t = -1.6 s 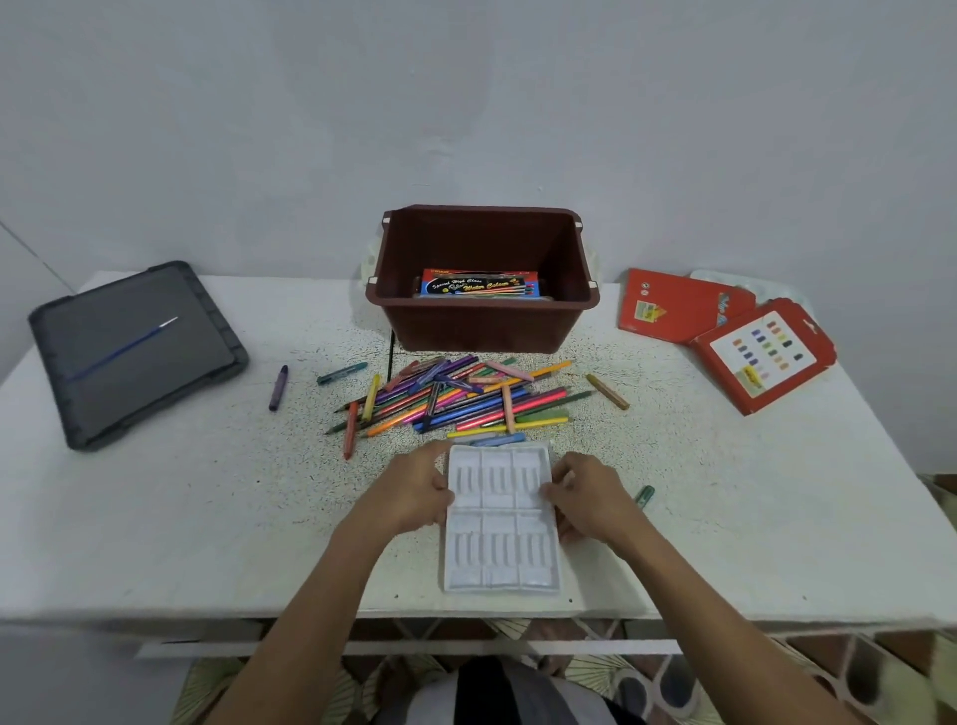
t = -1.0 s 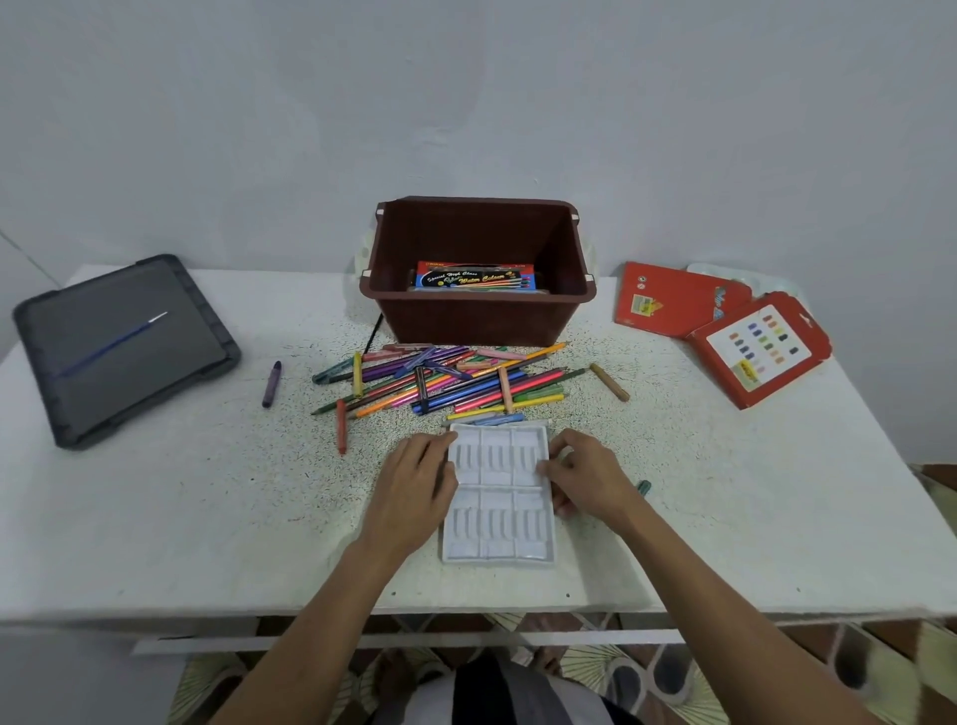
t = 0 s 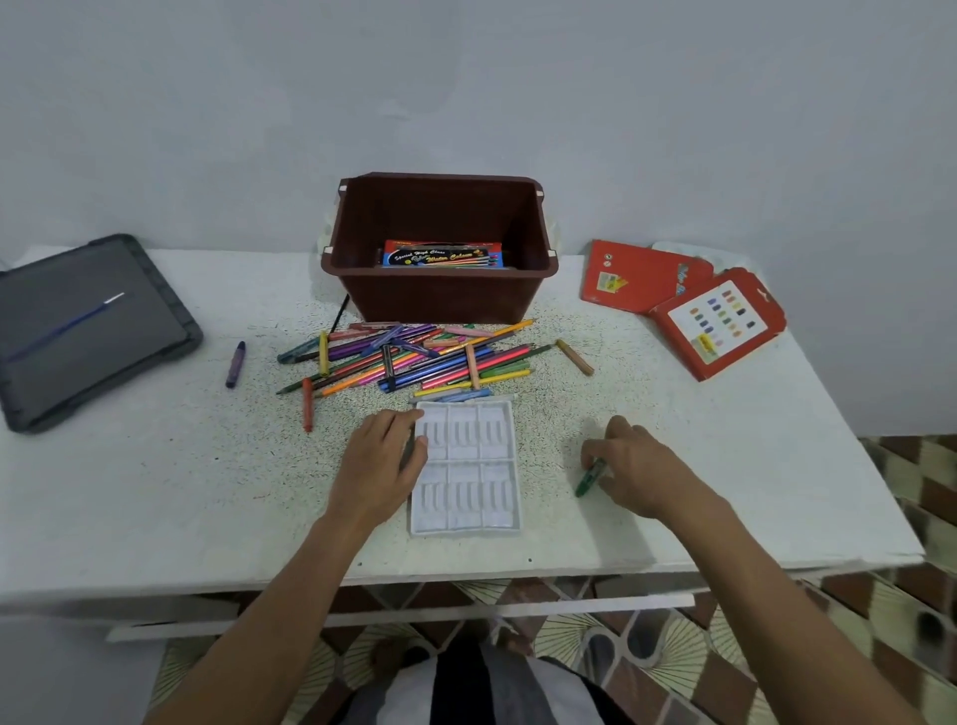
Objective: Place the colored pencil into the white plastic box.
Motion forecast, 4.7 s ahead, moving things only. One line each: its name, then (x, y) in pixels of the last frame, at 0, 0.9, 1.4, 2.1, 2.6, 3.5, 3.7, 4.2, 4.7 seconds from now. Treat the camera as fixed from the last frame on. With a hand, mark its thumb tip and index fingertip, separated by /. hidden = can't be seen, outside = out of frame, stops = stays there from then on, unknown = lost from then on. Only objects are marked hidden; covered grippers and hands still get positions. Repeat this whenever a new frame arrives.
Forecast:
dark green crayon: (591, 477) (504, 427) (501, 425) (484, 425) stops
tan crayon: (574, 356) (574, 356) (574, 356) (570, 350) (532, 368) (489, 429) (490, 431) (481, 429) (481, 429)
right hand: (603, 469)/(588, 465) (510, 428)/(519, 428) (512, 423)/(518, 422) (573, 349)/(583, 350) (534, 371)/(532, 377) (495, 428)/(520, 429) (492, 427)/(523, 424) (510, 394)/(496, 388) (514, 392)/(513, 396)

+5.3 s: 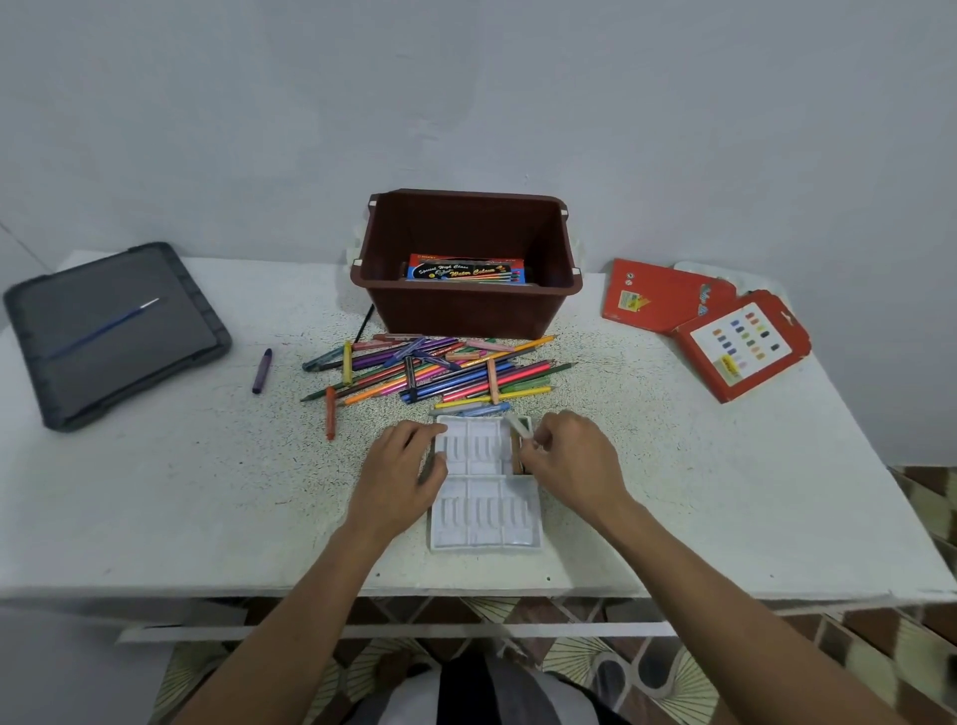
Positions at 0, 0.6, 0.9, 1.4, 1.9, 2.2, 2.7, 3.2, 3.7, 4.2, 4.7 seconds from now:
white crayon: (517, 426) (506, 446) stops
peach crayon: (493, 380) (493, 380) (493, 380) (493, 380) (499, 377) (499, 379) (505, 407) (496, 444) stops
right hand: (529, 437)/(540, 449) (508, 462)/(511, 452) (506, 463)/(503, 451) (510, 409)/(503, 405) (496, 392)/(493, 387) (505, 394)/(507, 392) (515, 392)/(520, 373) (494, 432)/(483, 415) (493, 444)/(504, 419) (508, 413)/(502, 404) (496, 413)/(496, 410)

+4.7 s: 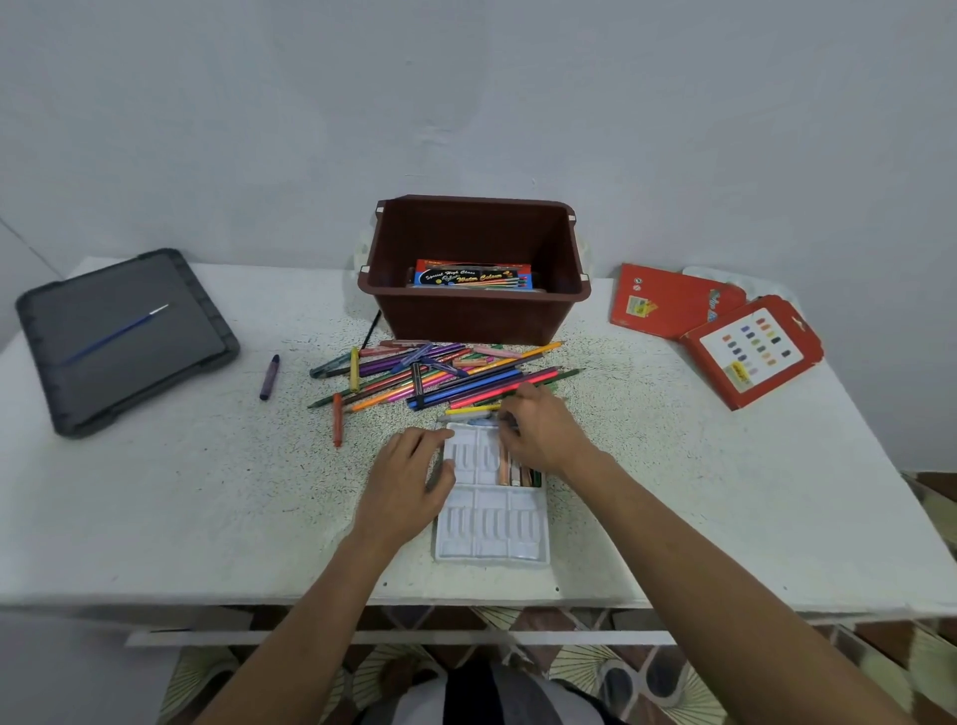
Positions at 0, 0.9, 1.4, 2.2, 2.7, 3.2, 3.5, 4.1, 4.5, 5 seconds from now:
light blue crayon: (495, 420) (491, 452) stops
gray crayon: hidden (464, 417) (464, 417) (464, 417) (449, 415) (461, 422) (488, 453) stops
left hand: (449, 460)/(448, 437) (448, 459)/(448, 437) (448, 459)/(449, 436) (432, 429)/(439, 411) (444, 420)/(437, 419) (452, 390)/(451, 382) (486, 428)/(488, 418) (490, 445)/(492, 410) (484, 448)/(460, 388) (489, 427)/(483, 401)
right hand: (503, 420)/(503, 417) (493, 456)/(496, 457) (499, 466)/(495, 468) (516, 476)/(516, 444) (523, 483)/(528, 438) (521, 482)/(526, 437) (520, 481)/(526, 438) (521, 482)/(527, 438) (522, 483)/(527, 438) (529, 463)/(531, 429)

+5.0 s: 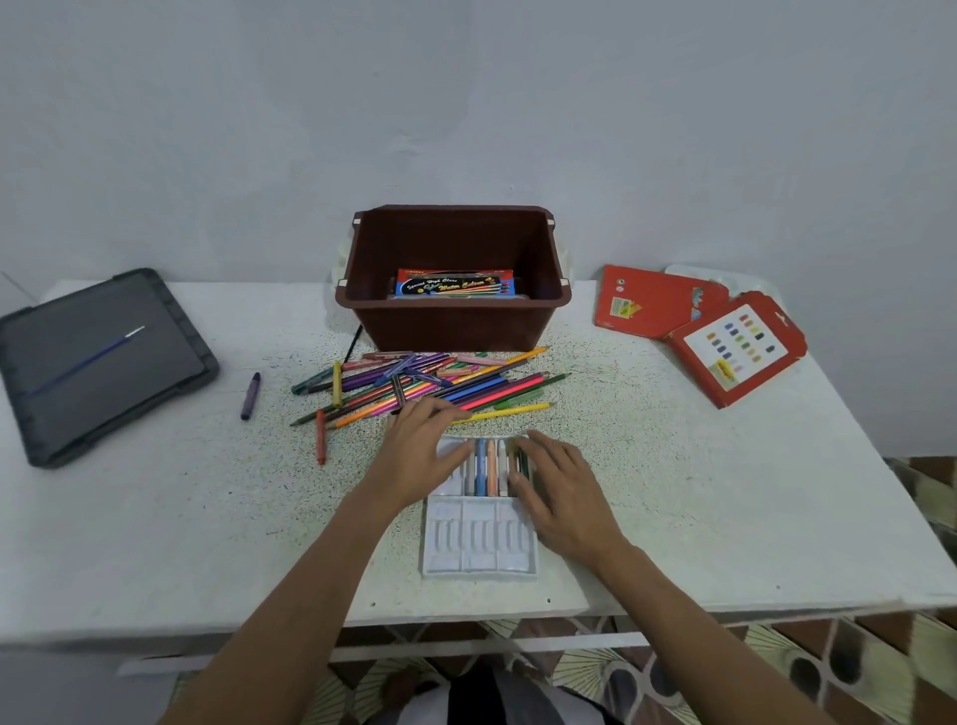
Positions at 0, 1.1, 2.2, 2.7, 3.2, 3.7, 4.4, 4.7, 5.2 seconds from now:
light green crayon: hidden (498, 410) (461, 463) stops
pink crayon: (476, 359) (476, 359) (476, 359) (476, 359) (476, 359) (486, 351) (502, 340) (476, 380) (441, 455)
left hand: (474, 437)/(468, 411) (425, 466)/(436, 446) (425, 465)/(437, 448) (425, 465)/(437, 448) (431, 424)/(440, 411) (475, 364)/(489, 338) (504, 340)/(506, 329) (478, 376)/(482, 365) (446, 450)/(451, 426)
right hand: (515, 472)/(518, 437) (529, 414)/(517, 399) (454, 453)/(459, 421) (459, 455)/(480, 434) (499, 490)/(502, 454) (501, 494)/(508, 451) stops

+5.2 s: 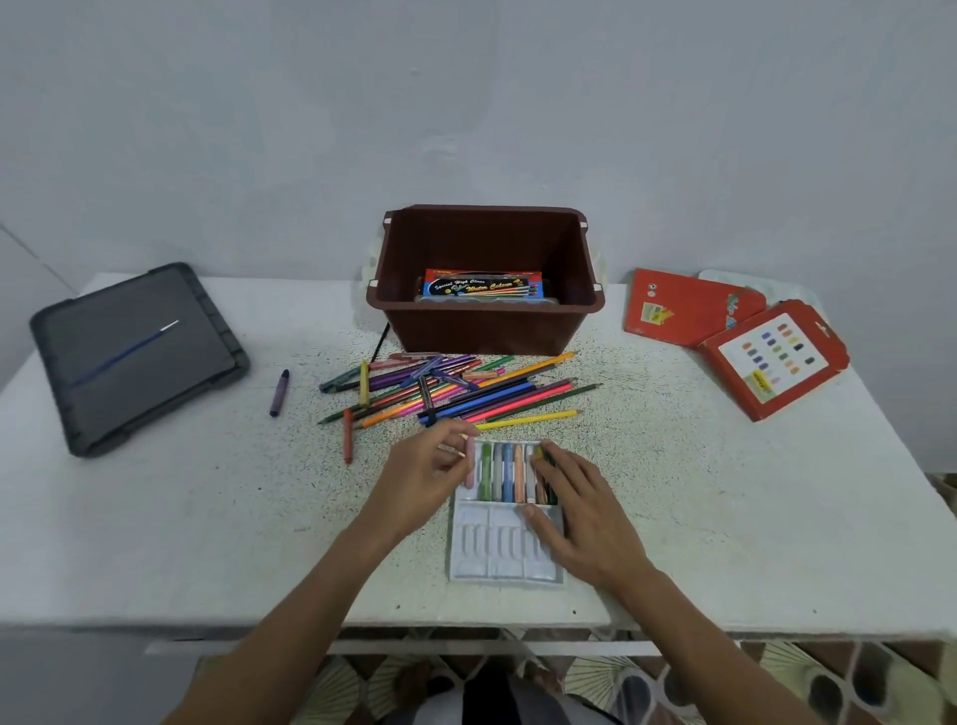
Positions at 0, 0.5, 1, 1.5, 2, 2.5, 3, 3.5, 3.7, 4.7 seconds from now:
dark blue crayon: (456, 381) (456, 381) (456, 381) (456, 381) (456, 381) (456, 381) (461, 374) (463, 465) (465, 471) (453, 453)
left hand: (474, 457)/(480, 434) (478, 492)/(485, 447) (475, 464)/(477, 432) (484, 470)/(476, 444) (475, 468)/(471, 460) (451, 388)/(457, 382) (457, 382)/(464, 360) (469, 461)/(469, 432) (470, 465)/(473, 435) (425, 415)/(430, 400)
right hand: (527, 502)/(534, 456) (528, 502)/(535, 457) (526, 503)/(534, 458) (528, 502)/(534, 458) (527, 504)/(534, 458) (527, 503)/(532, 458) (527, 502)/(535, 459) (528, 503)/(535, 460) (527, 503)/(535, 458) (539, 485)/(545, 453)

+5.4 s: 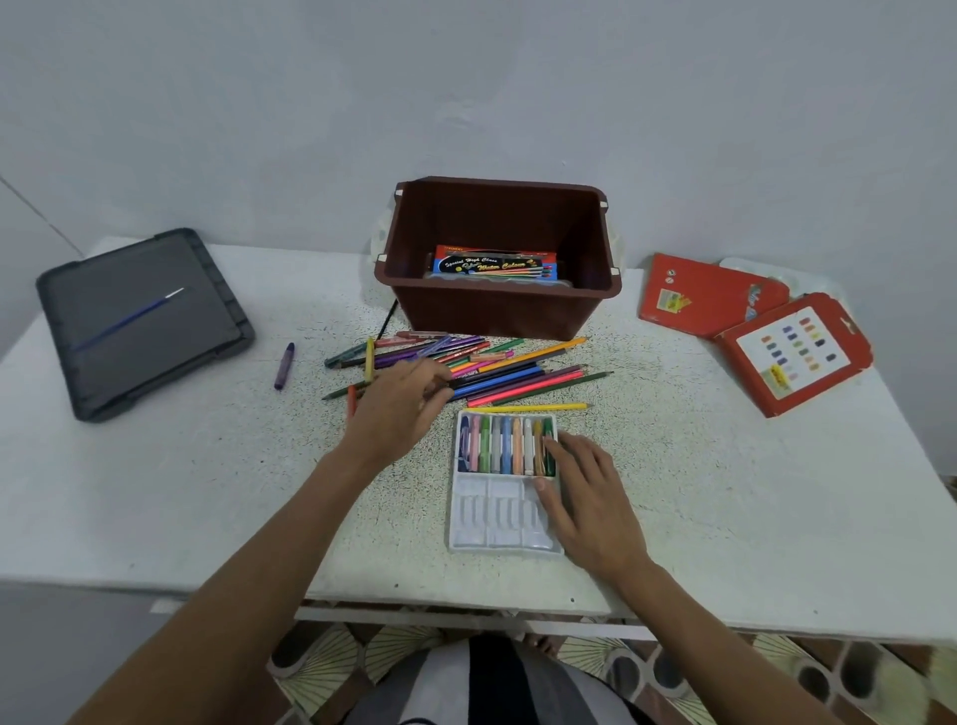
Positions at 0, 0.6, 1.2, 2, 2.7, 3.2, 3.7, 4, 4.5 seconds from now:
black crayon: (447, 381) (453, 493) (452, 513) stops
red-orange crayon: (351, 404) hidden hidden (348, 405) (468, 467) (471, 471) (473, 470) (465, 497) (471, 512)
left hand: (448, 392)/(446, 378) (466, 483)/(465, 458) (469, 504)/(466, 454) (354, 395)/(334, 397) (474, 476)/(477, 448) (478, 486)/(487, 455) (478, 487)/(480, 446) (471, 497)/(480, 464) (475, 501)/(459, 434)

